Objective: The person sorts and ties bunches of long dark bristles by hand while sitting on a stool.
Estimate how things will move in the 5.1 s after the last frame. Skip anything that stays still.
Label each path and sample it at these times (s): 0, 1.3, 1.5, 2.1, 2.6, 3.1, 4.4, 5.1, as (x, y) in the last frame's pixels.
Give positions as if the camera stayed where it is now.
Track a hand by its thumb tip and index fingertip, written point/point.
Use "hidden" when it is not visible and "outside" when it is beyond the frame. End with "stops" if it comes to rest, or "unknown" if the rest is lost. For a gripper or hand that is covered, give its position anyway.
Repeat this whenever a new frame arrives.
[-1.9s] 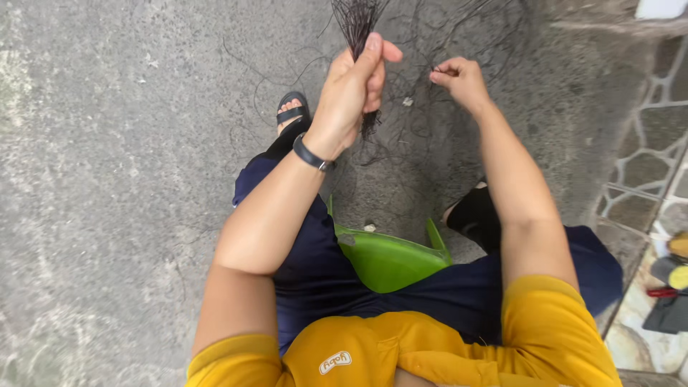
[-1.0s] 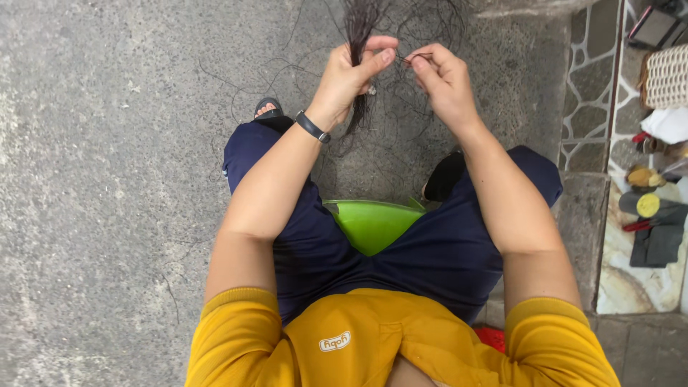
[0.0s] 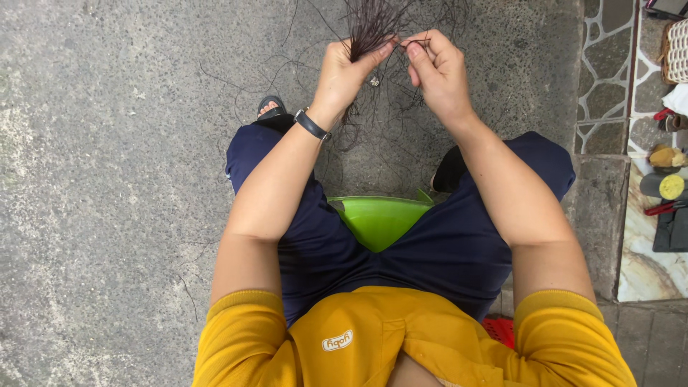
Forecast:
bundle of long dark bristles: (361, 52) (359, 62) (366, 63) (315, 54) (193, 54) (341, 53) stops
few thin dark bristle strands: (411, 43) (405, 48) (404, 50) (401, 58) (436, 42) (475, 25) (388, 56) (368, 92)
left hand: (391, 50)/(395, 37) (375, 31)/(393, 21) (390, 46)/(406, 40) outside/(304, 8) (140, 16)/(161, 18) (350, 20)/(365, 27) (364, 19)/(371, 6) (363, 23)/outside
right hand: (411, 45)/(403, 47) (405, 52)/(395, 55) (402, 55)/(395, 59) (408, 57)/(396, 69) (543, 24)/(525, 30) (476, 32)/(459, 36) (389, 63)/(379, 64) (369, 99)/(364, 103)

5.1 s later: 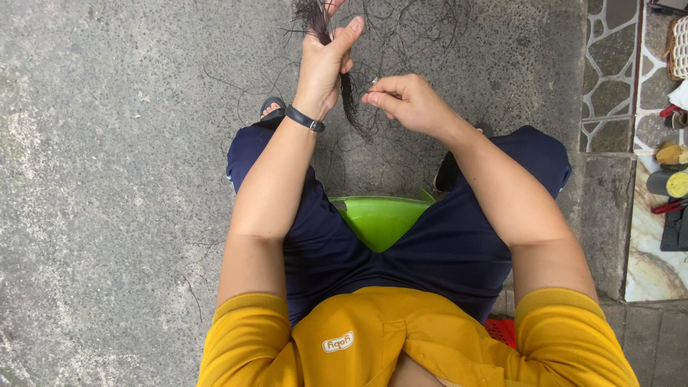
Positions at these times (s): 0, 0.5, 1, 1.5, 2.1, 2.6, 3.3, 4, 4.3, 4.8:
bundle of long dark bristles: (338, 56) (345, 70) (326, 58) (274, 37) (361, 91) (358, 70) (329, 59) (314, 55) (286, 56) (271, 43)
few thin dark bristle strands: (368, 91) (374, 73) (395, 61) (482, 10) (438, 28) (375, 136) (418, 83) (398, 107) hidden hidden
left hand: (361, 22)/(346, 0) (367, 33)/(359, 14) (310, 4)/(340, 18) outside/(271, 4) (377, 57)/(393, 75) (374, 36)/(386, 52) (342, 21)/(351, 47) (309, 6)/(316, 24) (260, 5)/(263, 12) outside/(253, 10)
right hand: (368, 98)/(364, 103) (377, 79)/(369, 79) (398, 62)/(390, 64) (490, 11)/(480, 20) (448, 28)/(437, 32) (378, 144)/(380, 148) (420, 80)/(421, 81) (404, 109)/(402, 107) (444, 64)/(439, 62) (510, 18)/(511, 9)

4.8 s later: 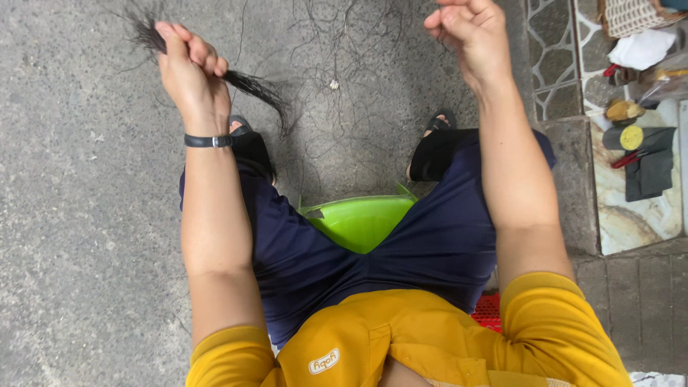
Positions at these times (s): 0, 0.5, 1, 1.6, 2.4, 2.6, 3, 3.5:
bundle of long dark bristles: (213, 70) (303, 95) (297, 90) (306, 87) (319, 75) (303, 73) (268, 73) (269, 75)
left hand: (159, 25)/(187, 40) (297, 53)/(310, 71) (290, 50)/(305, 68) (325, 54)/(336, 50) (344, 65)/(359, 70) (317, 47)/(335, 66) (250, 29)/(265, 44) (260, 31)/(283, 54)
right hand: (441, 13)/(440, 4) (360, 53)/(346, 39) (360, 64)/(348, 45) (357, 81)/(351, 16) (350, 93)/(359, 14) (350, 93)/(362, 12) (380, 77)/(385, 13) (388, 53)/outside

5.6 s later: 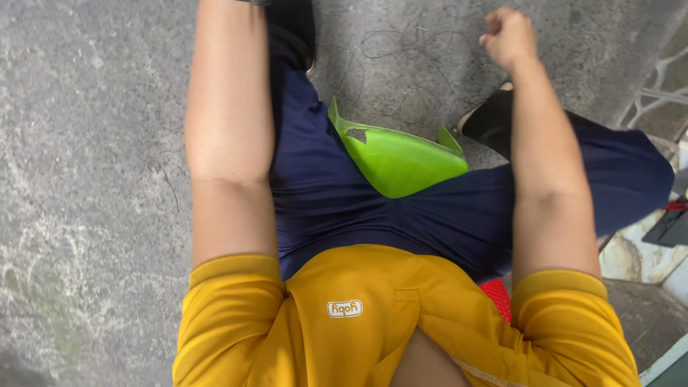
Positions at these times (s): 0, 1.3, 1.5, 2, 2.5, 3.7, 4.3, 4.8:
right hand: (482, 40)/(487, 23) outside outside (397, 94)/(403, 101) (379, 147)/(391, 144) (456, 25)/(453, 24) (436, 33)/(438, 30) outside

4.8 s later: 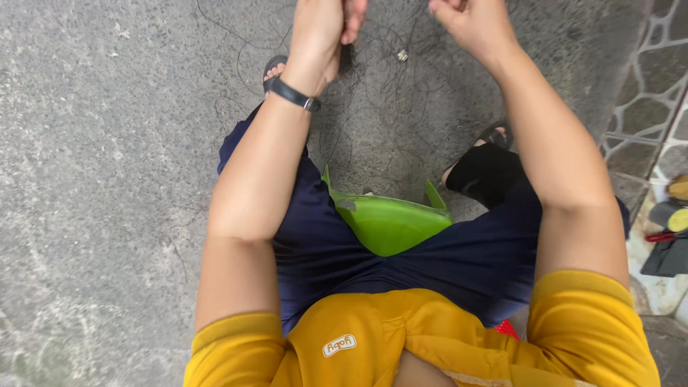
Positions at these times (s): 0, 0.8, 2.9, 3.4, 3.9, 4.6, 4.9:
bundle of long dark bristles: (347, 43) (414, 97) (357, 65) (357, 37) (370, 25) (365, 93) (363, 80)
left hand: outside/(362, 5) (448, 58)/(440, 82) (363, 37)/(371, 72) (344, 27)/(359, 54) (359, 7)/(367, 43) (367, 40)/(385, 64) (361, 19)/(379, 41)
right hand: (435, 5)/(448, 11) (427, 122)/(437, 128) (524, 21)/(524, 21) unknown

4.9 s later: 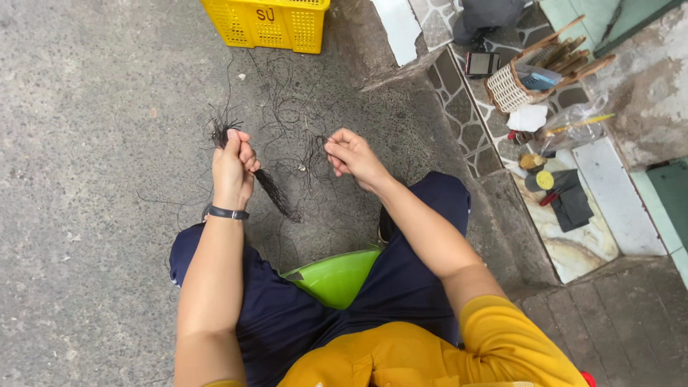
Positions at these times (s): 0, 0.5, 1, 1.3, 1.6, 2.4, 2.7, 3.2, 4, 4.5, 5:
bundle of long dark bristles: (249, 163) (254, 167) (254, 166) (253, 164) (257, 167) (259, 168) (274, 165) (290, 171) (287, 172) (274, 172) (263, 172)
small tangled tuft of dark bristles: (316, 148) (324, 142) (324, 142) (325, 139) (326, 143) (318, 151) (314, 153) (315, 149) (311, 162) (326, 148) (362, 120)
left hand: (232, 130)/(247, 137) (238, 134)/(254, 141) (240, 132)/(255, 138) (241, 134)/(255, 140) (244, 136)/(259, 142) (249, 131)/(262, 140) (269, 137)/(283, 138) (294, 139)/(308, 141) (309, 157)/(309, 146) (300, 154)/(298, 150) (284, 150)/(283, 147)
right hand: (327, 146)/(328, 145) (332, 136)/(332, 132) (336, 127)/(332, 129) (335, 127)/(331, 129) (334, 130)/(330, 130) (322, 146)/(319, 140) (315, 151)/(314, 145) (325, 144)/(322, 140) (312, 155)/(305, 155) (334, 129)/(328, 127) (372, 102)/(367, 100)

